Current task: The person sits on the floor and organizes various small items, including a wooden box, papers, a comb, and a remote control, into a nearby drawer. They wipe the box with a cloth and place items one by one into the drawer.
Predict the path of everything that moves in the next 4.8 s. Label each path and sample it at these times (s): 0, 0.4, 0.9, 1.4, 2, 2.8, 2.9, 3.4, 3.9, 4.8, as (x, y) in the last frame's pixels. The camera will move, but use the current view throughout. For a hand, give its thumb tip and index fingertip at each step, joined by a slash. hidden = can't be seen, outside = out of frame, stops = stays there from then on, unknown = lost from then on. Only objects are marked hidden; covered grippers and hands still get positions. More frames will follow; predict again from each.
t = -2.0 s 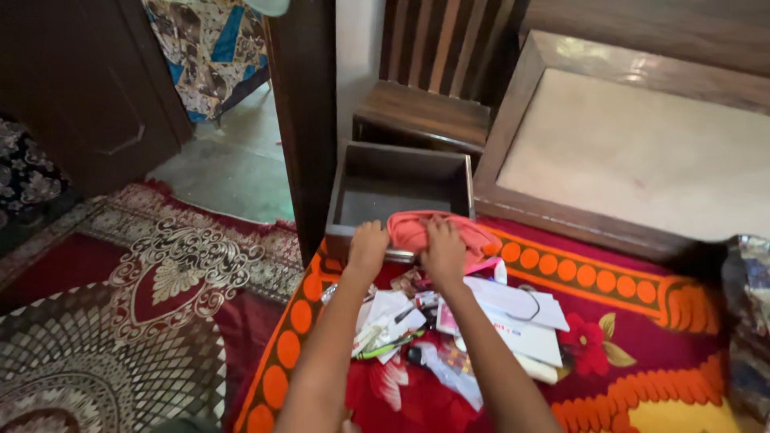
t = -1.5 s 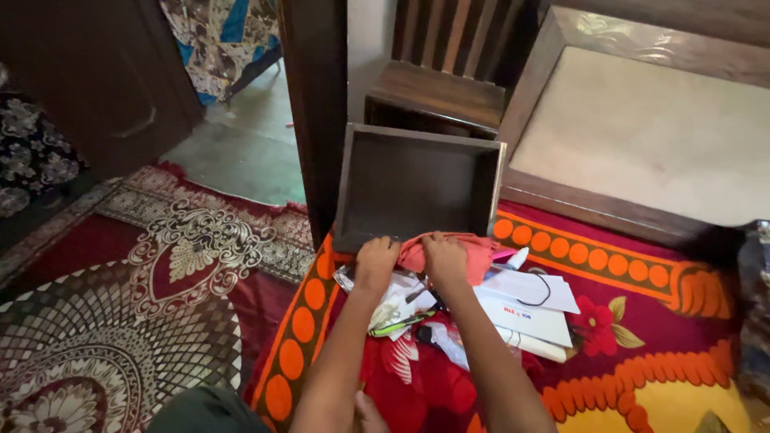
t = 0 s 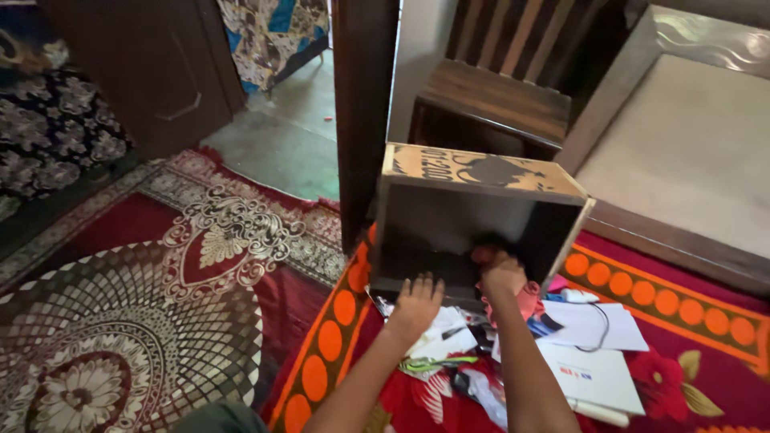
coral red cloth: (515, 292) (498, 283) (448, 265) (489, 236) (487, 231) (452, 253) (450, 226) (471, 222) (457, 224) (508, 269)
left hand: (432, 302)/(437, 279) (432, 302)/(437, 278) (433, 316)/(437, 288) (431, 271)/(431, 238) (400, 204)/(384, 154) (398, 205)/(382, 154) (395, 205)/(378, 153) (397, 206)/(382, 153) stops
right hand: (489, 260)/(498, 257) (458, 256)/(469, 252) (387, 258)/(387, 258) (521, 210)/(537, 220) (499, 210)/(517, 195) (430, 252)/(417, 229) (460, 230)/(463, 205) (467, 197)/(492, 173) (409, 208)/(404, 182) (482, 256)/(485, 250)

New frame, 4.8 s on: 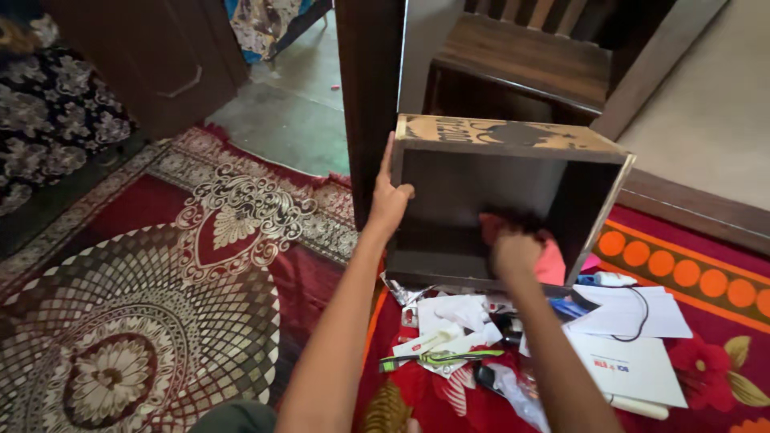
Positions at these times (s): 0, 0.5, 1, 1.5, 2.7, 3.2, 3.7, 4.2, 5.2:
dark wooden drawer: (503, 204) (515, 213) (510, 211) (505, 210) (502, 179) (590, 186) (692, 199) (679, 246) (744, 320)
coral red cloth: (535, 253) (465, 258) (467, 246) (525, 275) (516, 239) (702, 285) (748, 316) (707, 149) (752, 416)
left hand: (411, 194)/(394, 132) (417, 201)/(400, 141) (414, 202)/(400, 143) (411, 202)/(397, 145) (407, 219)/(411, 214) (587, 268)/(523, 202) (678, 315)/(612, 233) (674, 330)/(609, 240) (668, 401)/(666, 286)
right hand: (506, 238)/(509, 232) (410, 239)/(413, 221) (439, 228)/(440, 224) (484, 261)/(500, 253) (468, 261)/(477, 232) (652, 302)/(665, 284) (676, 290)/(690, 227) (659, 97)/(688, 76) (739, 360)/outside

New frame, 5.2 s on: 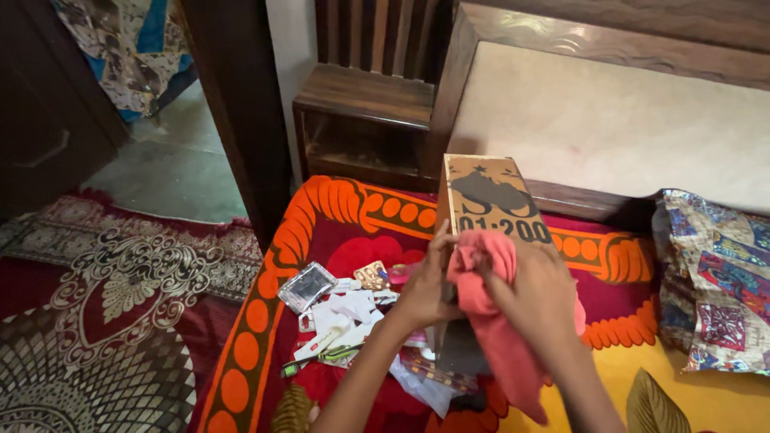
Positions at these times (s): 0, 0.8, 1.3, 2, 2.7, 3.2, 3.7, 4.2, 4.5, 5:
dark wooden drawer: (493, 247) (497, 259) (514, 272) (497, 269) (426, 236) (436, 243) (442, 245) (463, 278) (456, 286) (422, 274)
coral red cloth: (496, 301) (488, 193) (549, 212) (566, 211) (520, 190) (431, 165) (458, 157) (550, 220) (562, 240) (579, 267)
left hand: (470, 314)/(451, 237) (490, 325)/(459, 249) (494, 291)/(474, 250) (462, 298)/(436, 215) (410, 228)/(381, 182) (418, 251)/(378, 198) (399, 266)/(374, 204) (347, 302)/(370, 295) (357, 293)/(391, 289) (279, 263)/(303, 251)
right hand: (480, 268)/(503, 251) (469, 174)/(479, 159) (531, 175)/(525, 181) (556, 184)/(571, 164) (503, 197)/(507, 179) (407, 154)/(412, 131) (430, 133)/(421, 134) (524, 184)/(515, 185) (545, 201)/(539, 207) (520, 243)/(519, 237)

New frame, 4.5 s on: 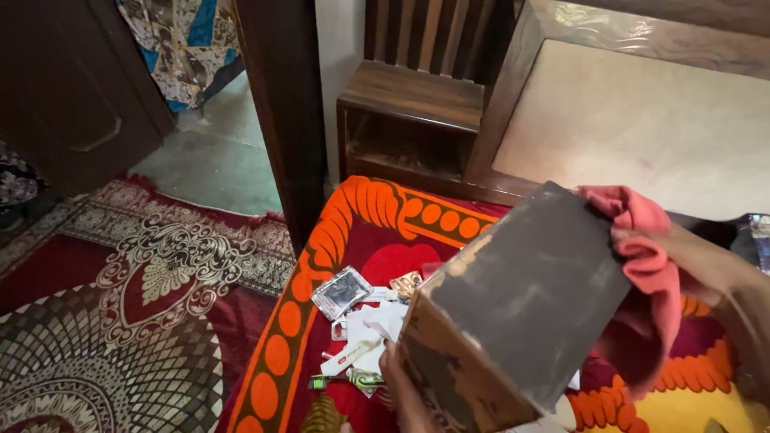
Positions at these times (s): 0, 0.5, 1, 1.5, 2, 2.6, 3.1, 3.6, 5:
dark wooden drawer: (511, 313) (477, 300) (434, 315) (417, 321) (431, 319) (417, 315) (417, 311) (426, 315) (488, 257)
coral red cloth: (644, 271) (670, 309) (554, 372) (500, 363) (415, 273) (485, 330) (498, 375) (524, 394) (546, 369)
left hand: (400, 311)/(435, 308) (320, 274)/(345, 261) (326, 269)/(330, 261) (334, 291)/(325, 267) (331, 294)/(332, 277) (337, 325)/(349, 316) (333, 320)/(351, 322) (339, 313)/(351, 329) (386, 255)/(338, 232)
right hand: (626, 224)/(614, 230) (592, 271)/(588, 262) (505, 342)/(510, 317) (420, 351)/(441, 314) (349, 253)/(362, 214) (457, 317)/(485, 270) outside/(453, 376) (514, 425)/(543, 386) (574, 261)/(605, 233)

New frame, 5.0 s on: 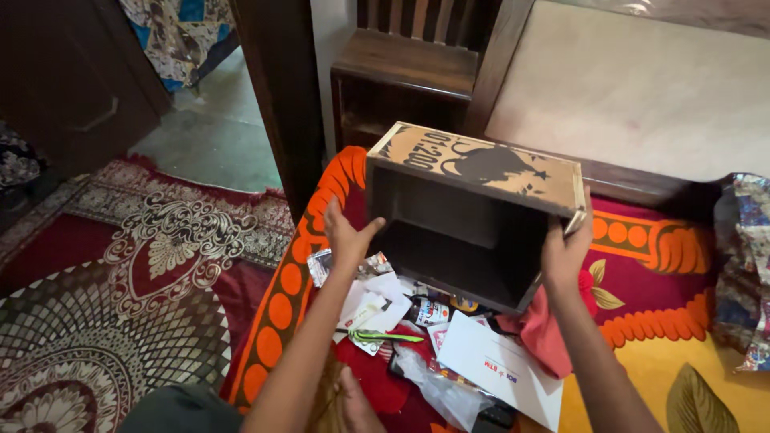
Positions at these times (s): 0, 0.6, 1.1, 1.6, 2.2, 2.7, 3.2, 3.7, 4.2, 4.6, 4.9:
dark wooden drawer: (475, 216) (479, 197) (419, 161) (390, 145) (386, 149) (383, 137) stops
coral red cloth: (547, 327) (547, 327) (547, 327) (547, 327) (547, 327) (547, 327) (547, 327) (544, 332) (526, 296) (506, 277) (486, 225)
photograph: (494, 209) (494, 209) (494, 209) (494, 209) (494, 209) (494, 209) (494, 209) (494, 209) (494, 209) (461, 190) (446, 196)
left hand: (378, 218)/(331, 196) (398, 189)/(380, 182) (341, 195)/(341, 192) (315, 155)/(306, 148) (313, 133)/(308, 124) (323, 143)/(301, 125) (398, 217)/(386, 192) (497, 282)/(490, 253) (470, 254)/(458, 234) (472, 229)/(452, 211) (457, 223)/(456, 222)
right hand: (553, 212)/(582, 185) (518, 254)/(531, 238) (486, 214)/(483, 200) (448, 194)/(447, 188) (446, 167)/(448, 162) (437, 154)/(443, 149) (517, 226)/(525, 215) (546, 325)/(585, 290) (553, 284)/(555, 263) (537, 258)/(532, 254) (507, 211)/(499, 208)

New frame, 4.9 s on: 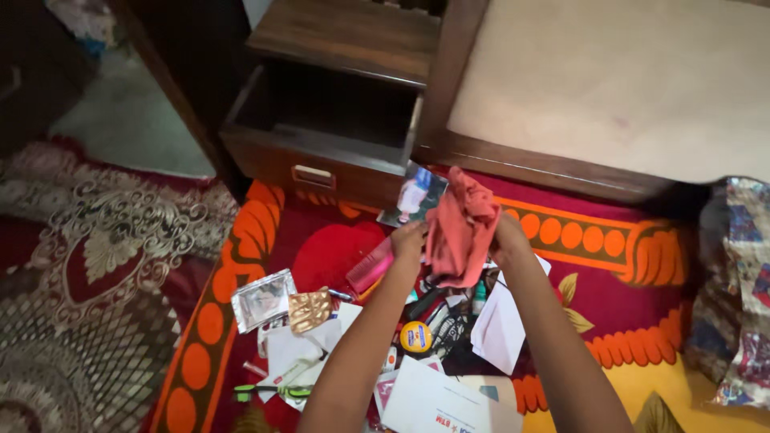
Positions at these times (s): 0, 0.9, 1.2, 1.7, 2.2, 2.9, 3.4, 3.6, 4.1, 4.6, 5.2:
coral red cloth: (461, 229) (408, 276) (381, 311) (373, 309) (287, 330) (341, 378) (367, 394) (383, 385) (351, 339) (396, 329) (413, 317)
photograph: (414, 196) (362, 251) (373, 264) (339, 280) (347, 275) (365, 304) (385, 319) (382, 311) (386, 283) (362, 266) (321, 123)
left hand: (428, 224)/(428, 222) (381, 290)/(330, 248) (371, 332)/(364, 273) (342, 304)/(324, 278) (330, 295)/(345, 285) (365, 305)/(363, 267) (339, 290)/(361, 279) (341, 295)/(363, 289) (368, 308)/(377, 293) (346, 289)/(354, 272) (298, 118)/(317, 112)
right hand: (485, 214)/(477, 210) (427, 283)/(434, 258) (381, 318)/(405, 284) (390, 306)/(396, 278) (302, 353)/(306, 322) (391, 316)/(384, 294) (407, 327)/(409, 312) (407, 318)/(420, 309) (344, 327)/(351, 304) (387, 295)/(397, 281) (376, 299)/(384, 282)

